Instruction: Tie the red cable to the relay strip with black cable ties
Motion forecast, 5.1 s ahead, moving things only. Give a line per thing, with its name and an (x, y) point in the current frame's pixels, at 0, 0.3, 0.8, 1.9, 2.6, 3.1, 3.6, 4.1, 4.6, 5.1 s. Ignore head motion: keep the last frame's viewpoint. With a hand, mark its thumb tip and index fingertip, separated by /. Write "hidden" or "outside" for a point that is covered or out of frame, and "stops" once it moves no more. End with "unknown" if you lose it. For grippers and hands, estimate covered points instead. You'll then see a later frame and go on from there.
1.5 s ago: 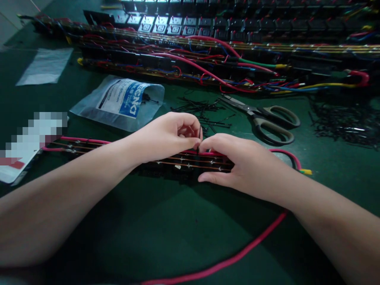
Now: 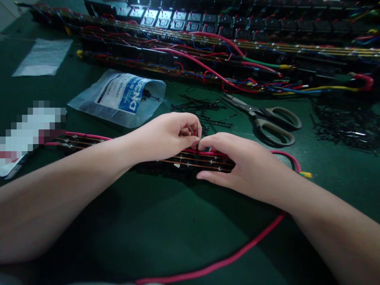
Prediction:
thick red cable: (283, 215) (283, 215) (283, 215) (282, 216) (282, 217) (281, 217) (282, 220) (281, 218) (283, 219) (294, 204)
left hand: (195, 141)/(199, 141) (196, 139)/(199, 141) (197, 138)/(200, 139) (197, 126)/(199, 127) (198, 132)/(199, 133) (197, 135)/(200, 137) (198, 137)/(200, 139) (198, 136)/(201, 139) (199, 135)/(200, 138) (201, 132)/(201, 135)
right hand: (201, 173)/(193, 148) (201, 173)/(194, 148) (200, 173)/(193, 148) (199, 172)/(200, 154) (199, 173)/(201, 155) (198, 173)/(200, 154) (199, 173)/(198, 153) (200, 172)/(203, 155) (200, 172)/(204, 156) (230, 136)/(229, 132)

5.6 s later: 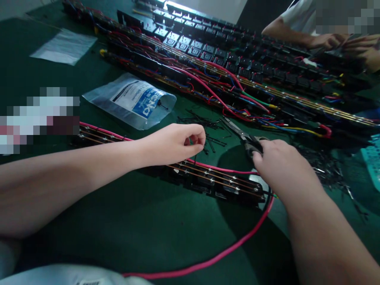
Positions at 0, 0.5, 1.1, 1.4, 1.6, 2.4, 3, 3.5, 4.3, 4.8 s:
grey-handled scissors: (251, 142) (253, 140) (235, 166) (226, 170) (222, 169) (219, 168) (218, 169) (218, 169) (204, 164) (198, 169)
left hand: (202, 146)/(200, 148) (202, 146)/(200, 149) (202, 142)/(200, 144) (203, 143)/(202, 144) (203, 145)/(202, 146) (205, 146)/(203, 147) (205, 142)/(203, 145) (205, 141)/(203, 144) (197, 130)/(197, 132) (194, 128)/(193, 130)
right hand: (253, 147)/(255, 151) (258, 145)/(263, 143) (232, 187)/(236, 165) (223, 194)/(227, 166) (216, 191)/(221, 166) (208, 190)/(224, 173) (206, 190)/(223, 173) (205, 190)/(225, 172) (196, 177)/(209, 164) (189, 177)/(202, 161)

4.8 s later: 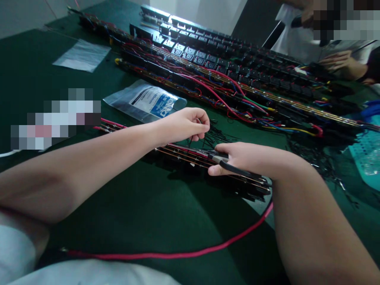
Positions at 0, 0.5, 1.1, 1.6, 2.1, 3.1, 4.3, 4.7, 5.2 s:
grey-handled scissors: (218, 161) (217, 161) (229, 154) (250, 138) (250, 134) stops
black relay strip: (178, 157) (178, 157) (178, 157) (178, 157) (178, 157) (178, 157) (178, 157) (178, 157) (183, 163)
black cable tie: hidden hidden hidden hidden hidden (213, 143) (216, 144) (220, 145) (226, 144)
left hand: (209, 128)/(208, 130) (214, 126)/(212, 127) (210, 120)/(209, 121) (208, 136)/(208, 137) (205, 140)/(203, 140) (206, 143)/(208, 144) (210, 146)/(211, 150) (217, 147)/(216, 141) (220, 178)/(219, 164)
right hand: (206, 171)/(213, 159) (203, 171)/(211, 157) (218, 166)/(232, 162) (251, 146)/(252, 145) (240, 144)/(238, 140) (222, 145)/(218, 147) (222, 144)/(216, 143) (225, 145)/(222, 145) (232, 145)/(230, 144)

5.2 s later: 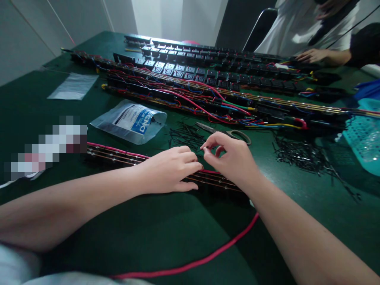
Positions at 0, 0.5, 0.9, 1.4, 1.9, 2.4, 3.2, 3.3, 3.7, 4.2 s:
black relay strip: (169, 173) (166, 170) (161, 166) (161, 165) (159, 169) (163, 169) stops
thick red cable: (256, 217) (246, 209) (237, 205) (237, 206) (217, 216) (221, 206) (241, 170) (241, 164) (241, 161) (224, 204)
black cable tie: (201, 150) (205, 152) (206, 155) (196, 161) (191, 175) (193, 173) (194, 172) (195, 172) (198, 167) (199, 163)
left hand: (198, 184)/(198, 170) (188, 179)/(188, 168) (179, 176)/(182, 166) (187, 181)/(191, 165) (194, 179)/(193, 166) (191, 178)/(196, 167) (192, 177)/(205, 153) (192, 176)/(205, 153) (194, 175)/(203, 158) (195, 171)/(203, 164)
right hand: (206, 150)/(204, 149) (209, 150)/(209, 150) (211, 150)/(212, 148) (204, 160)/(200, 161) (192, 179)/(192, 187) (195, 175)/(196, 184) (196, 174)/(194, 175) (197, 175)/(194, 174) (200, 169)/(198, 171) (202, 167)/(202, 170)

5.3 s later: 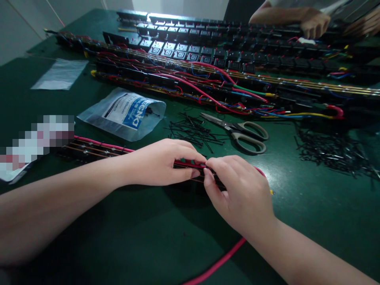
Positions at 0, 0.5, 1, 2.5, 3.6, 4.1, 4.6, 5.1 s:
thick red cable: (243, 241) (244, 242) (244, 241) (271, 185) (276, 199) (280, 207) (278, 201) (275, 202)
left hand: (200, 173)/(208, 169) (199, 176)/(208, 164) (198, 174)/(208, 159) (192, 161)/(196, 165) (201, 167)/(202, 166) (207, 166)/(200, 168) (200, 162)/(201, 168) (200, 163)/(202, 166)

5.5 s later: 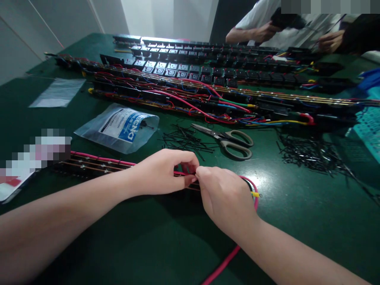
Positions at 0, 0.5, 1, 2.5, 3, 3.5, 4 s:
thick red cable: (256, 205) (256, 204) (239, 248) (237, 246) stops
black cable tie: (196, 172) (195, 172) (196, 165) (193, 168) (190, 166) (192, 163) (192, 160)
left hand: (192, 177)/(196, 176) (191, 175)/(189, 178) (189, 166)/(190, 166) (191, 165)/(191, 167) (188, 161)/(190, 164) (190, 166)/(191, 168) (191, 163)/(191, 166)
right hand: (203, 175)/(196, 175) (201, 175)/(196, 176) (184, 188)/(202, 181) (182, 186)/(197, 177) (182, 187)/(197, 178) (183, 187)/(195, 176) (185, 187)/(191, 179)

